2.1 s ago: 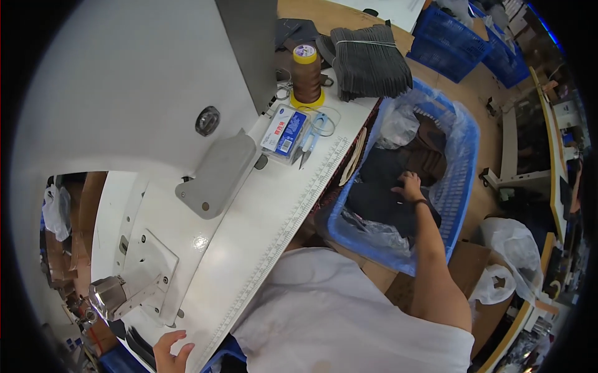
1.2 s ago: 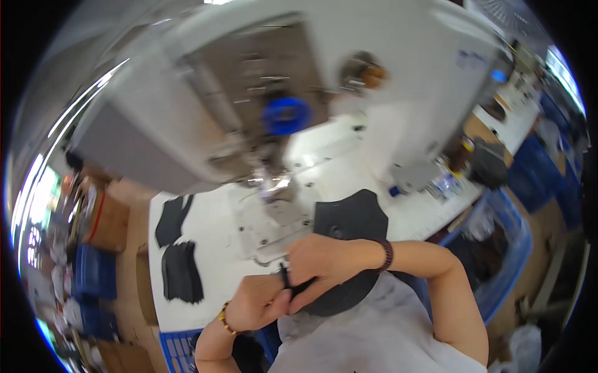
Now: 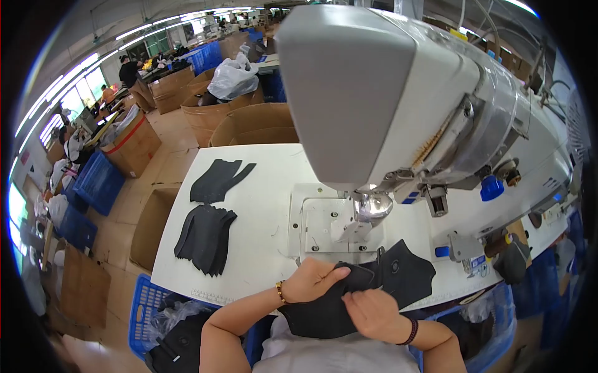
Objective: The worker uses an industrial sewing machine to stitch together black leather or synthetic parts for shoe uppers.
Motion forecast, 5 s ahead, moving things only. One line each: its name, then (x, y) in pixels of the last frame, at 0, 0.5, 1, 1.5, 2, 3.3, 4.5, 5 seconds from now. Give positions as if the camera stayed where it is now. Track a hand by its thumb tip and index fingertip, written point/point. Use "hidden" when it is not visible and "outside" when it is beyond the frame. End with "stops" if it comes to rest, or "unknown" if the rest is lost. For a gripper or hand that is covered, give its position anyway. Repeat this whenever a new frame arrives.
black zippered boot upper panel: (360, 287) (360, 279) (367, 295) (439, 270) (378, 269) (381, 268) (384, 266) (382, 250)
curved black leather strip: (236, 179) (236, 179) (236, 179) (245, 170) hidden (343, 250) (349, 252) (344, 237)
left hand: (347, 272)/(326, 281) (325, 265)/(321, 266) (336, 270)/(334, 269) (246, 177)/(246, 173) (270, 183)/(280, 176) (346, 231)/(358, 225) (347, 229)/(361, 219) (348, 234)/(359, 218)
right hand: (353, 305)/(353, 299) (357, 300)/(377, 268) (352, 288)/(366, 264) (488, 245)/(479, 246) (398, 224)/(398, 216) (389, 222)/(389, 208) (394, 217)/(388, 204) (383, 291)/(374, 274)

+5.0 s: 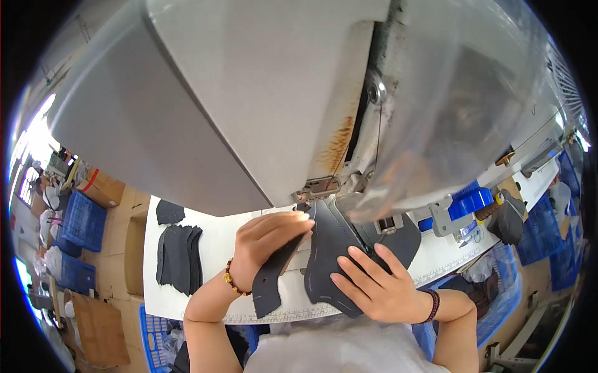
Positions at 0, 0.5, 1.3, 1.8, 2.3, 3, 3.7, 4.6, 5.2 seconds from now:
black zippered boot upper panel: (348, 250) (345, 250) (337, 248) (331, 254) (329, 235) (327, 247) (326, 229) hidden hidden
curved black leather strip: (274, 269) (303, 276) (303, 263) (315, 257) (308, 236) (312, 232) (317, 228) hidden hidden
left hand: (302, 241)/(308, 224) (299, 255)/(310, 251) (298, 233)/(309, 229) (307, 249)/(316, 232) (300, 262)/(311, 257) (297, 248)/(310, 241) (312, 246)/(327, 244) (308, 237)/(313, 237) (294, 227)/(308, 218)
right hand: (357, 294)/(341, 278) (362, 289)/(344, 276) (369, 268)/(348, 256) (361, 259)/(341, 245) (353, 254)/(340, 244) (355, 234)/(337, 226) (352, 229)/(340, 223) (348, 231)/(345, 215) (336, 238)/(341, 231)

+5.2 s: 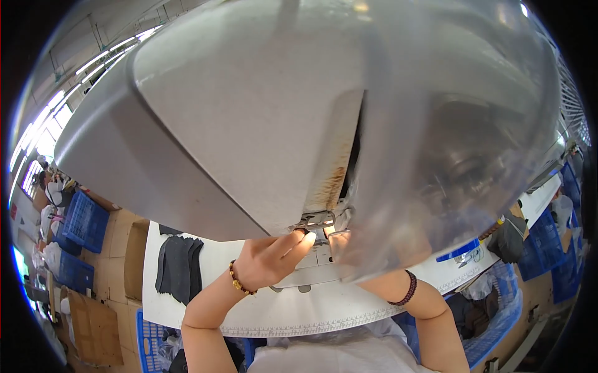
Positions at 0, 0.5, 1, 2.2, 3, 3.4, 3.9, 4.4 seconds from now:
black zippered boot upper panel: hidden hidden hidden (396, 273) (356, 261) (359, 266) (368, 275) (366, 275)
curved black leather strip: hidden hidden hidden hidden (196, 264) (212, 264) (330, 287) (334, 286)
left hand: (296, 246)/(310, 238) (294, 231)/(299, 229) (294, 234)/(300, 235) (342, 297)/(350, 289) (197, 249)/(189, 245) (213, 241)/(217, 231) (302, 261)/(311, 251) (301, 261)/(314, 250)
right hand: (337, 259)/(343, 252) (351, 256)/(351, 250) (343, 254)/(342, 247) (417, 286)/(423, 267) (351, 218)/(371, 209) (361, 230)/(348, 217) (356, 237)/(361, 224) (355, 240)/(358, 226)

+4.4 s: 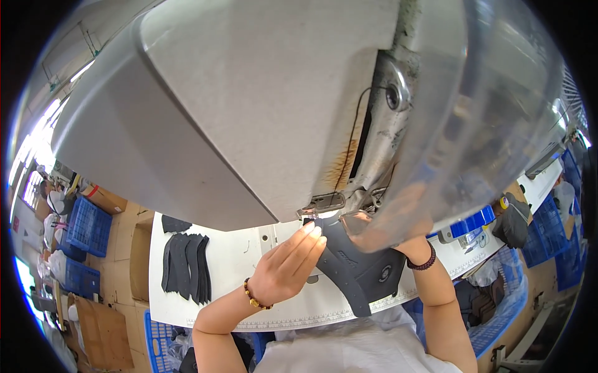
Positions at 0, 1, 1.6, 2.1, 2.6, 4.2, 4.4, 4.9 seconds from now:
black zippered boot upper panel: (374, 263) (384, 258) (391, 250) (375, 260) (382, 253) (360, 256) (357, 256) (355, 257)
curved black leather strip: (342, 275) (350, 263) (367, 258) (343, 273) (357, 266) (316, 272) (315, 274) (310, 262)
left hand: (308, 251)/(320, 240) (307, 244)/(318, 233) (317, 243)/(323, 226) (313, 258)/(325, 247) (317, 254)/(328, 247) (308, 261)/(318, 256) (306, 262)/(318, 258) (298, 249)/(309, 240)
right hand: (360, 228)/(363, 214) (355, 211)/(352, 197) (355, 202)/(354, 183) (355, 208)/(352, 190) (350, 199)/(344, 187) (365, 209)/(362, 200) (363, 211)/(364, 202) (353, 194)/(359, 179)

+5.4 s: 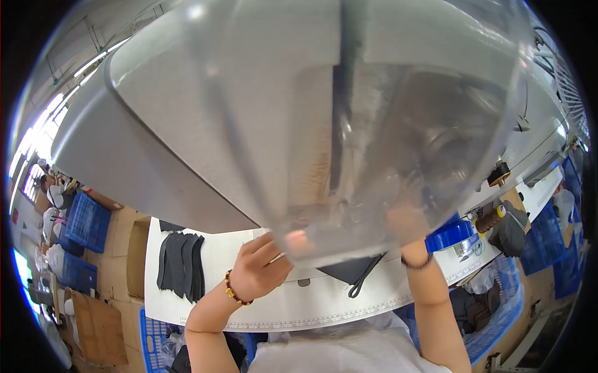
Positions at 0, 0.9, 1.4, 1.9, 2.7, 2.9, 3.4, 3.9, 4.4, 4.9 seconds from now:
black zippered boot upper panel: (350, 266) (325, 246) (317, 231) (317, 226) (311, 228) (397, 245) (207, 304) outside outside (209, 358)
left hand: (291, 252)/(302, 246) (300, 261)/(305, 258) (297, 241)/(307, 240) (296, 239)/(306, 228) (295, 232)/(301, 223) (321, 286)/(323, 262) (147, 338)/(147, 337) (182, 362)/(168, 357) outside/(224, 369) outside/(231, 352)
right hand: (344, 240)/(344, 221) (346, 274)/(332, 258) (353, 259)/(341, 247) (354, 239)/(354, 236) (343, 245)/(344, 240) (342, 278)/(342, 259) (352, 364)/(350, 358) (352, 304)/(345, 296) (374, 290)/(372, 284) (481, 265)/(475, 266)

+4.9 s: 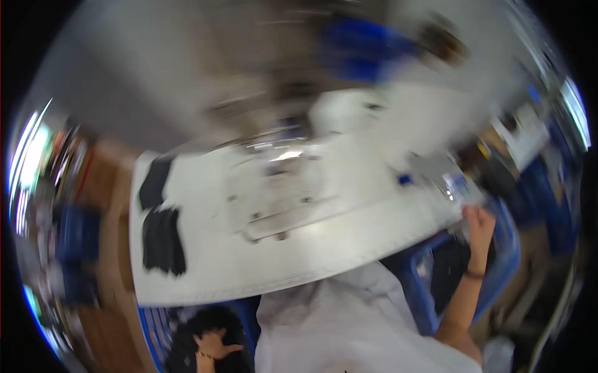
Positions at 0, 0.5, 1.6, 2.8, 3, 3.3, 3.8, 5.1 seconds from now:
black zippered boot upper panel: (206, 340) hidden hidden hidden hidden hidden (186, 365) hidden
black zippered boot upper panel: (450, 272) (439, 270) (490, 297) (358, 206) (357, 207) (323, 218) (323, 261) (323, 218)
curved black leather strip: hidden hidden hidden hidden hidden hidden (152, 190) (140, 193)
left hand: (243, 350)/(225, 331) (273, 315)/(276, 294) (386, 280)/(382, 267) (250, 224)/(249, 209) (245, 212)/(247, 211) (233, 218)/(234, 203) (275, 257)/(267, 267) (203, 188)/(198, 180)
right hand: (469, 208)/(463, 211) (448, 277)/(456, 276) (470, 273)/(474, 274) (273, 249)/(279, 237) (274, 238)/(283, 229) (293, 304)/(296, 295) (303, 273)/(321, 240) (326, 174)/(329, 167)

